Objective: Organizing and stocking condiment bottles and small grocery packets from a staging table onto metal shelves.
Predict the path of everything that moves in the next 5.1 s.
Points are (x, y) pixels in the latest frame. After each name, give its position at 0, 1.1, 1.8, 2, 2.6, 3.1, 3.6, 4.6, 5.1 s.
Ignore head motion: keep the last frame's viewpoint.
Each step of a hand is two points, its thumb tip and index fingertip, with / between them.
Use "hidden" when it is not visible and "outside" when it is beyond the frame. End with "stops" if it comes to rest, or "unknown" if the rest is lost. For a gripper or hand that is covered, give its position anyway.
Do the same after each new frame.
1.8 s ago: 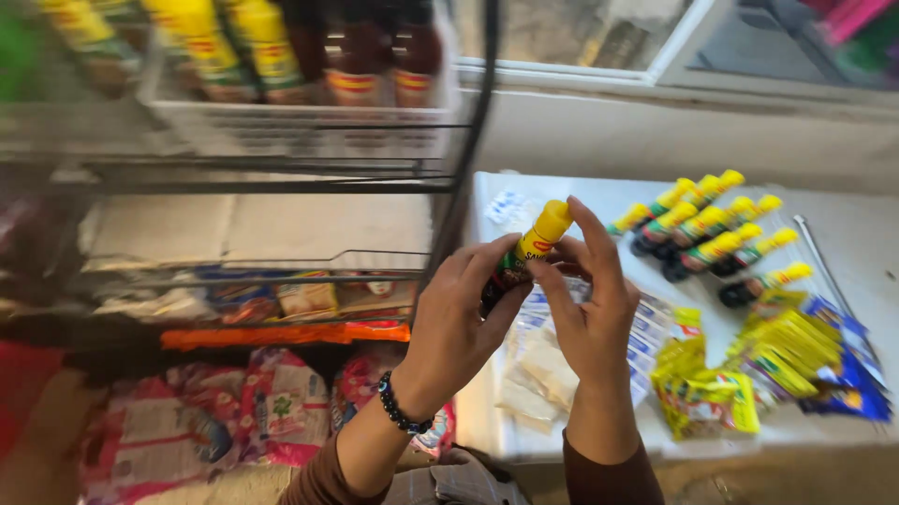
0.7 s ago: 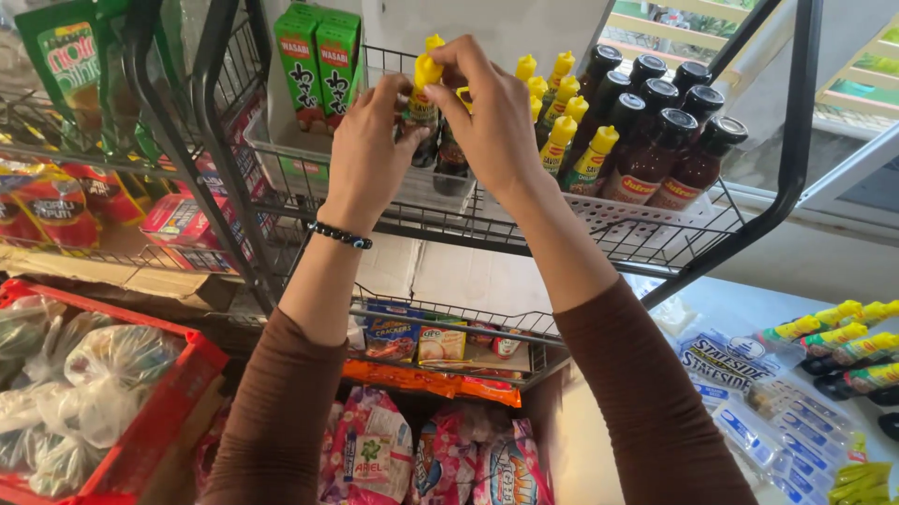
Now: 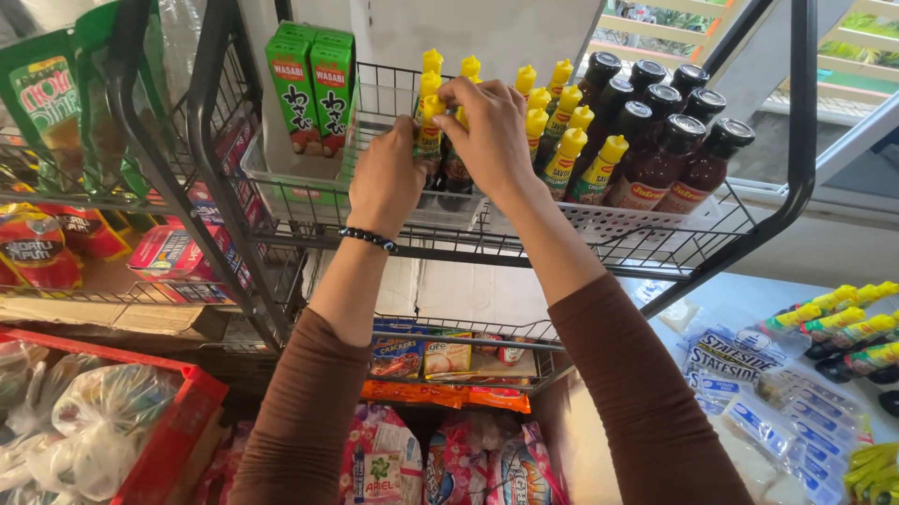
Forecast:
yellow-capped seasoning bottle: (428, 137) (410, 136) stops
yellow-capped seasoning bottle: (787, 320) (787, 320) (787, 320) (787, 320) (787, 320) (801, 347) (873, 326) (626, 208) (443, 131)
left hand: (422, 162)/(409, 137) (435, 170)/(415, 124) outside/(783, 486) (821, 483)/(820, 458) (781, 334)/(784, 315) (769, 338)/(774, 328) (839, 333)/(845, 312) (599, 226)/(602, 197) (445, 152)/(427, 113)
right hand: (435, 117)/(443, 93) (639, 410)/(636, 411) (790, 504)/(795, 494) outside outside (804, 343)/(814, 322) (864, 317)/(878, 301) (645, 210)/(673, 183) (460, 117)/(471, 89)

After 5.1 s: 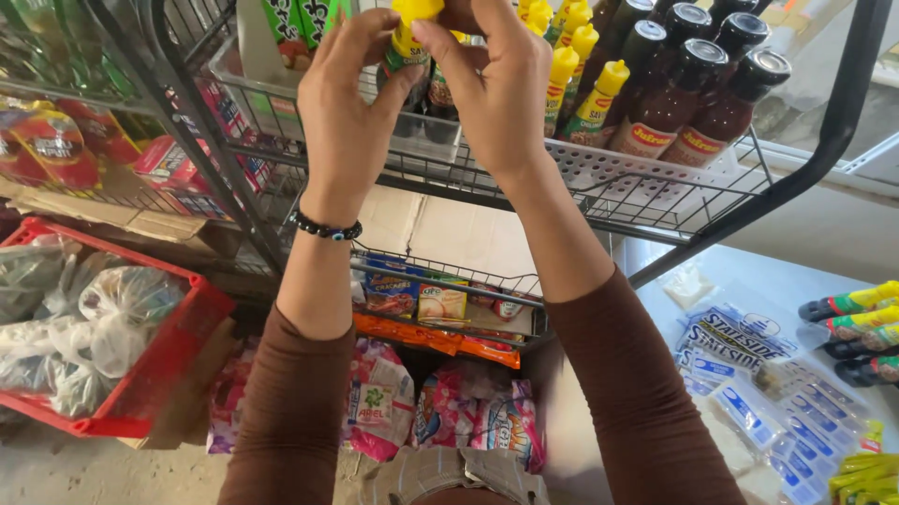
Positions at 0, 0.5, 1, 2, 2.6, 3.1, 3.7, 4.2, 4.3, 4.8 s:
yellow-capped seasoning bottle: (407, 42) (412, 55) (414, 71) hidden hidden hidden hidden hidden hidden hidden
yellow-capped seasoning bottle: outside outside outside outside outside outside outside outside outside (870, 360)
left hand: (418, 71)/(392, 19) (421, 83)/(399, 45) (421, 106)/(396, 74) (668, 405)/(675, 334) outside outside/(884, 470) (837, 489)/(849, 467) outside outside (871, 400)/(877, 349)
right hand: (423, 24)/outside (414, 25)/outside (412, 47)/(420, 16) (669, 368)/(619, 346) outside/(886, 466) outside outside outside outside outside

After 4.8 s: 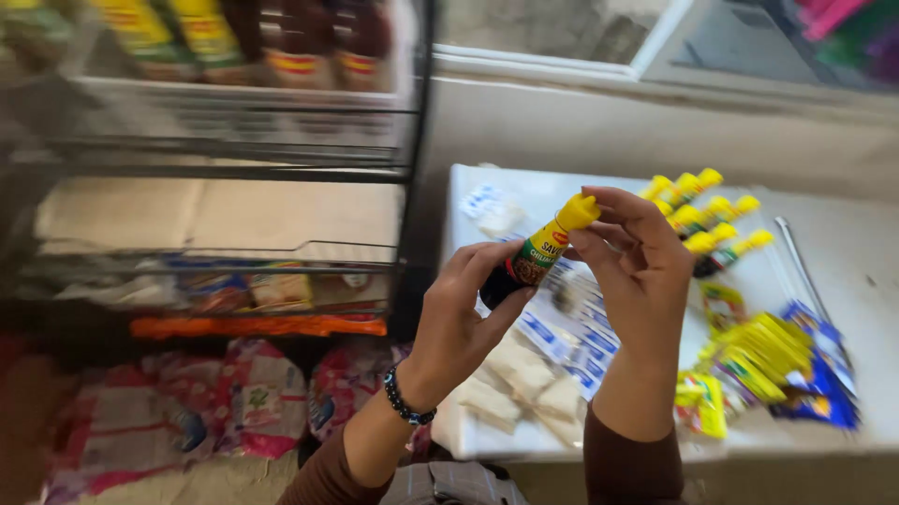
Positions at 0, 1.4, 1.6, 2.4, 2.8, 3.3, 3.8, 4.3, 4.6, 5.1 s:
yellow-capped seasoning bottle: (538, 252) outside outside outside outside outside outside hidden hidden hidden
left hand: (528, 292)/(517, 240) outside outside outside outside (78, 10)/(71, 8) outside (427, 411)/(446, 358) (566, 476)/(601, 410) (712, 467)/(726, 448)

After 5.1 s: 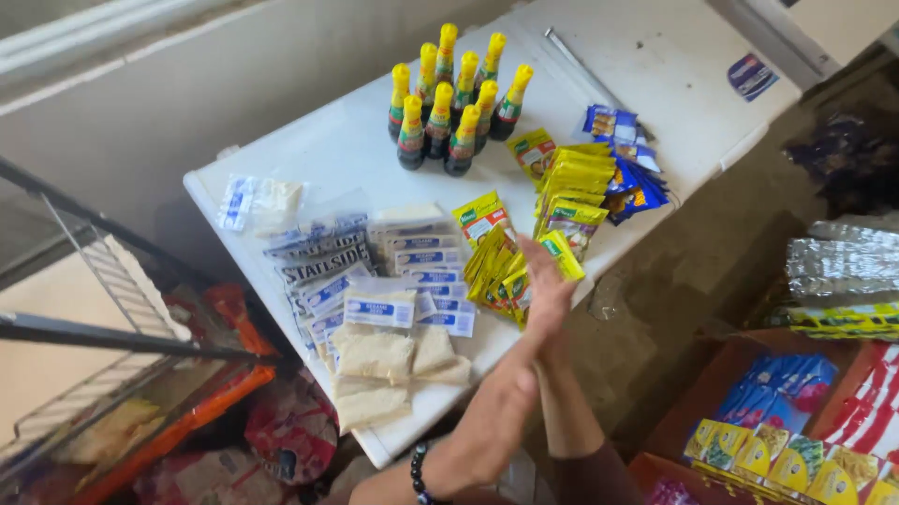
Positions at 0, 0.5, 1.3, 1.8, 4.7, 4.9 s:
yellow-capped seasoning bottle: (462, 140) (462, 140) (451, 158) (197, 302) outside outside
left hand: (525, 375)/(549, 322) (453, 292)/(439, 255) (425, 222)/(414, 193) (204, 330)/(129, 301) outside outside
right hand: (557, 283)/(520, 242) (503, 195)/(508, 167) (461, 149)/(469, 114) (228, 292)/(212, 234) unknown

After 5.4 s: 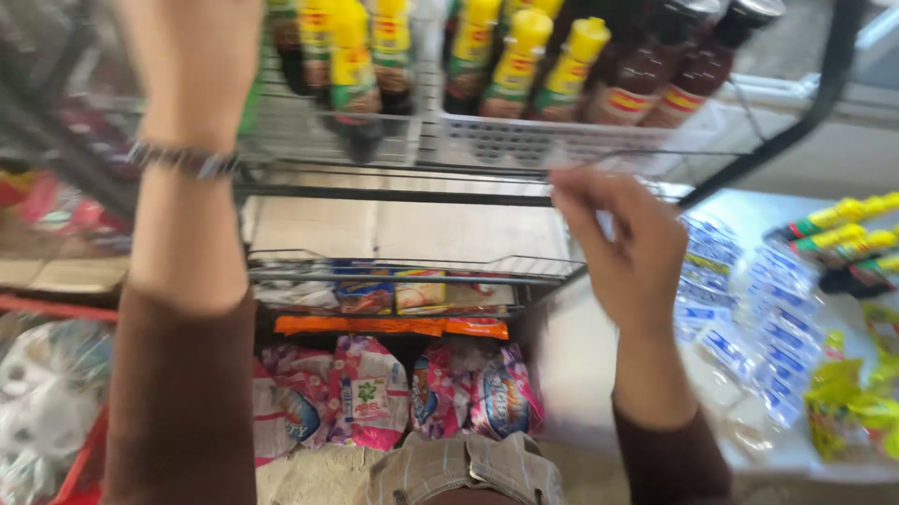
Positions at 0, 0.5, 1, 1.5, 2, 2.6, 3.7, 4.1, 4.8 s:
yellow-capped seasoning bottle: outside outside outside outside (863, 290) outside (783, 300) (528, 179) (268, 45)
left hand: outside (650, 396)/(659, 370) (787, 446)/(798, 419) (828, 420)/(834, 395) (844, 391)/(846, 370) (847, 382)/(846, 359) (706, 323)/(710, 284) (511, 226)/(490, 191) (285, 55)/(267, 33)
right hand: (563, 203)/(562, 184) (684, 392)/(680, 391) (770, 431)/(765, 422) (869, 375)/(866, 366) (809, 295)/(847, 284) (853, 324)/(886, 311) (722, 324)/(736, 270) (534, 222)/(547, 169) unknown

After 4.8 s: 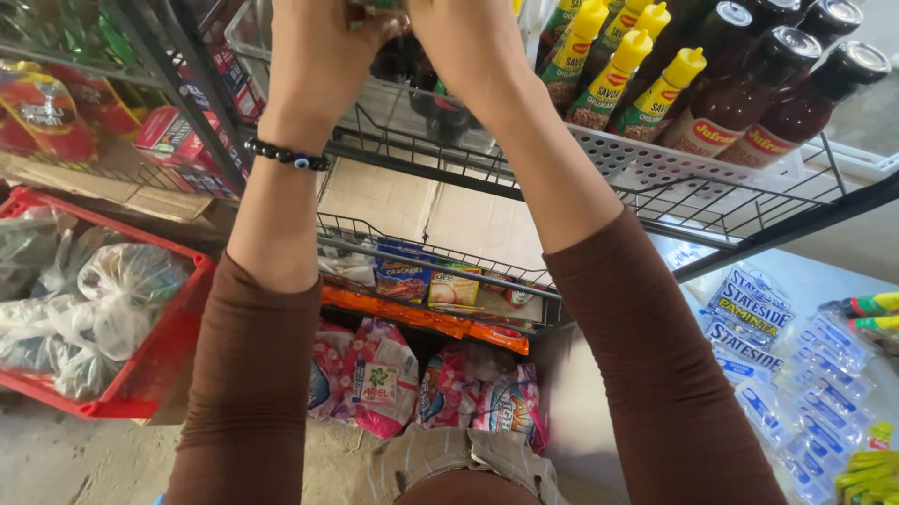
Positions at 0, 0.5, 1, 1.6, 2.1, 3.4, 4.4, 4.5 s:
yellow-capped seasoning bottle: (379, 11) (387, 11) (401, 11) (388, 25) hidden hidden hidden hidden
left hand: (393, 23)/outside (394, 34)/outside (378, 25)/outside (376, 36)/outside (493, 188)/(485, 167) (874, 451)/(879, 431) (896, 353)/outside outside

